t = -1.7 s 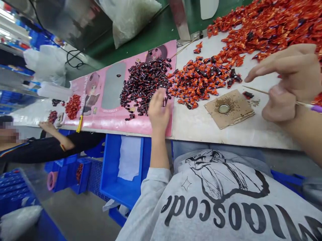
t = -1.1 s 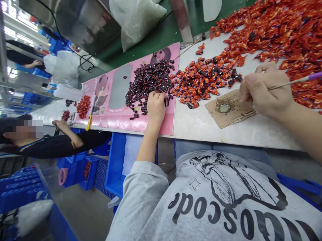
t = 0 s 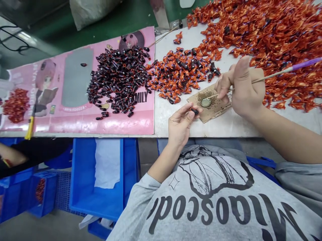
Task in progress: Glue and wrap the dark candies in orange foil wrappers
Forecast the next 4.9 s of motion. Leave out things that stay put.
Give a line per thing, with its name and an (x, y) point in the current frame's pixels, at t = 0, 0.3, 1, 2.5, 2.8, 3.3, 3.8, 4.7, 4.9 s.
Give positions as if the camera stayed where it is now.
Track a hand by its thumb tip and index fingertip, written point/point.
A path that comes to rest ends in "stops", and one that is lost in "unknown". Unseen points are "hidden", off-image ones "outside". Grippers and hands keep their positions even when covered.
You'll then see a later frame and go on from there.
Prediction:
wooden glue stick with purple end: (259, 80) (261, 83) (252, 98) (243, 99) (262, 95) (257, 100) (296, 40) (275, 47) (271, 57)
small dark candy piece: (195, 112) (198, 111) (198, 111) (199, 111) (202, 111) (203, 113) (203, 114) (196, 102) (215, 91)
orange foil wrapper piece: hidden hidden hidden hidden hidden hidden hidden (245, 52) (228, 74)
left hand: (197, 112)/(191, 105) (199, 111)/(193, 105) (200, 112)/(193, 107) (200, 111)/(194, 105) (204, 112)/(197, 105) (204, 113)/(198, 106) (204, 114)/(197, 108) (195, 100)/(188, 93) (219, 92)/(210, 83)
right hand: (253, 54)/(220, 99) (271, 54)/(222, 103) (221, 84)/(213, 116) (220, 80)/(216, 105) (238, 77)/(217, 110) (227, 86)/(215, 114) (269, 31)/(258, 25) (240, 57)/(242, 53) (232, 62)/(230, 67)

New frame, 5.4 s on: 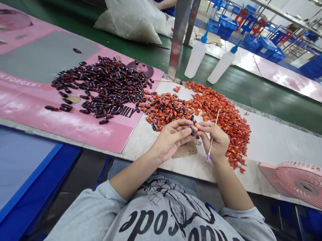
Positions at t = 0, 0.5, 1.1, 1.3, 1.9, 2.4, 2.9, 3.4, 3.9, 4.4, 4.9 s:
wooden glue stick with purple end: (213, 136) (217, 137) (238, 151) (233, 151) (228, 152) (227, 155) (227, 152) (227, 151) (224, 149) (226, 150) (221, 153)
small dark candy piece: (193, 132) (195, 133) (212, 145) (210, 139) (205, 144) (206, 148) (209, 150) (208, 145) (208, 144) (208, 144) (206, 145)
orange foil wrapper piece: (197, 132) (200, 132) (217, 140) (214, 139) (211, 146) (210, 149) (209, 146) (210, 142) (206, 141) (204, 142) (208, 147)
left hand: (194, 130)/(191, 125) (195, 131)/(192, 126) (213, 144)/(207, 135) (214, 142)/(207, 134) (212, 146)/(209, 142) (213, 148)/(208, 147) (207, 141)/(206, 142) (212, 150)/(206, 143) (207, 142)/(197, 151) (206, 143)/(204, 148) (207, 148)/(208, 149)
right hand: (195, 131)/(195, 130) (198, 135)/(195, 132) (216, 144)/(222, 137) (212, 146)/(217, 137) (204, 148)/(205, 142) (206, 149)/(205, 147) (201, 154)/(207, 138) (204, 148)/(208, 138) (202, 143)/(206, 139) (200, 152)/(209, 134) (197, 145)/(207, 151)

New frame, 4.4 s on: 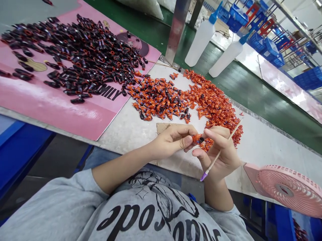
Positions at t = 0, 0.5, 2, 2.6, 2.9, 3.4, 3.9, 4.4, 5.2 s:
wooden glue stick with purple end: (221, 151) (215, 153) hidden (193, 138) (193, 139) (204, 144) (201, 146) (205, 149) (210, 154)
orange foil wrapper piece: (196, 139) (200, 144) hidden hidden hidden hidden hidden hidden hidden
small dark candy piece: hidden hidden hidden (158, 131) (158, 133) (164, 134) (166, 136) (168, 137) (168, 142)
left hand: (199, 140)/(196, 145) (200, 145)/(200, 146) (121, 91)/(129, 92) (161, 134)/(161, 125) (160, 135)/(160, 129) (166, 135)/(164, 129) (166, 137)/(166, 131) (168, 138)/(171, 134) (171, 138)/(170, 139)
right hand: (191, 149)/(204, 130) (188, 141)/(198, 149) unknown

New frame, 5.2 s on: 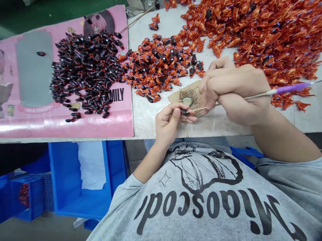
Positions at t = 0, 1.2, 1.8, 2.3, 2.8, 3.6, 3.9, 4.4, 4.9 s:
wooden glue stick with purple end: (248, 98) (239, 98) (239, 98) (236, 100) (240, 77) (245, 43) (201, 85) (200, 87) (198, 98)
small dark candy piece: (184, 112) (180, 109) (181, 109) (183, 109) (182, 109) (178, 115) (164, 111) (160, 110) (165, 108)
orange foil wrapper piece: hidden hidden hidden hidden hidden (210, 52) (179, 97) (173, 101) (170, 105)
left hand: (182, 107)/(187, 108) (178, 106)/(182, 103) (179, 106)/(183, 103) (181, 107)/(186, 104) (180, 107)/(184, 104) (174, 112)/(181, 108) (158, 108)/(171, 105) (155, 106)/(163, 102) (158, 108)/(166, 99)
right hand: (202, 88)/(216, 109) (204, 91)/(210, 109) (203, 90)/(211, 108) (206, 93)/(207, 107) unknown

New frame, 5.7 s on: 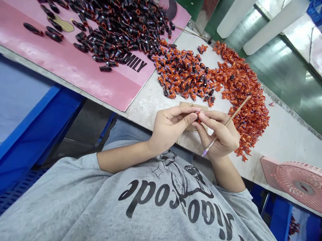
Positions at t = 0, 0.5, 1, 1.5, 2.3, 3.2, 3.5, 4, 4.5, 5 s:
wooden glue stick with purple end: (226, 125) (224, 128) (231, 127) (233, 127) (225, 133) (223, 129) (231, 121) (236, 137) (230, 122) (223, 128)
small dark candy piece: (197, 118) (200, 123) (203, 120) (209, 122) (216, 132) (216, 119) hidden hidden hidden hidden
orange foil wrapper piece: (200, 116) (202, 122) (207, 121) (205, 120) (210, 132) (212, 117) (201, 53) hidden hidden hidden
left hand: (201, 115)/(200, 112) (202, 123)/(201, 123) (204, 124)/(202, 119) (204, 116)/(201, 124) (209, 129)/(207, 132) (208, 113)/(203, 119) (204, 53)/(191, 63) (121, 50)/(119, 51) (129, 54)/(135, 55) (179, 103)/(175, 96)
right hand: (194, 121)/(196, 117) (198, 123)/(197, 121) (200, 123)/(205, 113) (196, 129)/(216, 106) (198, 134)/(211, 137) (212, 121)/(206, 127) (223, 108)/(210, 117) (232, 110)/(215, 110) (225, 105)/(224, 102) (208, 116)/(206, 122)

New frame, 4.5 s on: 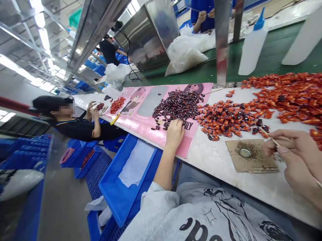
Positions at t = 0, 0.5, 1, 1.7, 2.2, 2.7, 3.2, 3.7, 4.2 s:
wooden glue stick with purple end: (294, 159) (295, 170) (279, 165) (304, 175) (291, 177) (296, 179) (296, 179) (296, 181) (295, 183)
small dark candy piece: hidden (213, 146) (228, 159) (232, 157) (234, 158) (234, 159) (236, 160) stops
left hand: (182, 126)/(185, 125) (217, 149)/(213, 144) (228, 156)/(227, 153) (232, 156)/(229, 153) (234, 157)/(233, 153) (235, 157)/(233, 154) (236, 159)/(234, 155) (237, 160)/(234, 156) (238, 161)/(235, 156)
right hand: (271, 141)/(270, 136) (261, 154)/(261, 162) (256, 153)/(262, 162) (258, 154)/(266, 168) (254, 162)/(259, 172) (255, 162)/(261, 172) (256, 162)/(262, 174) (254, 164)/(258, 173) (253, 164)/(258, 175)

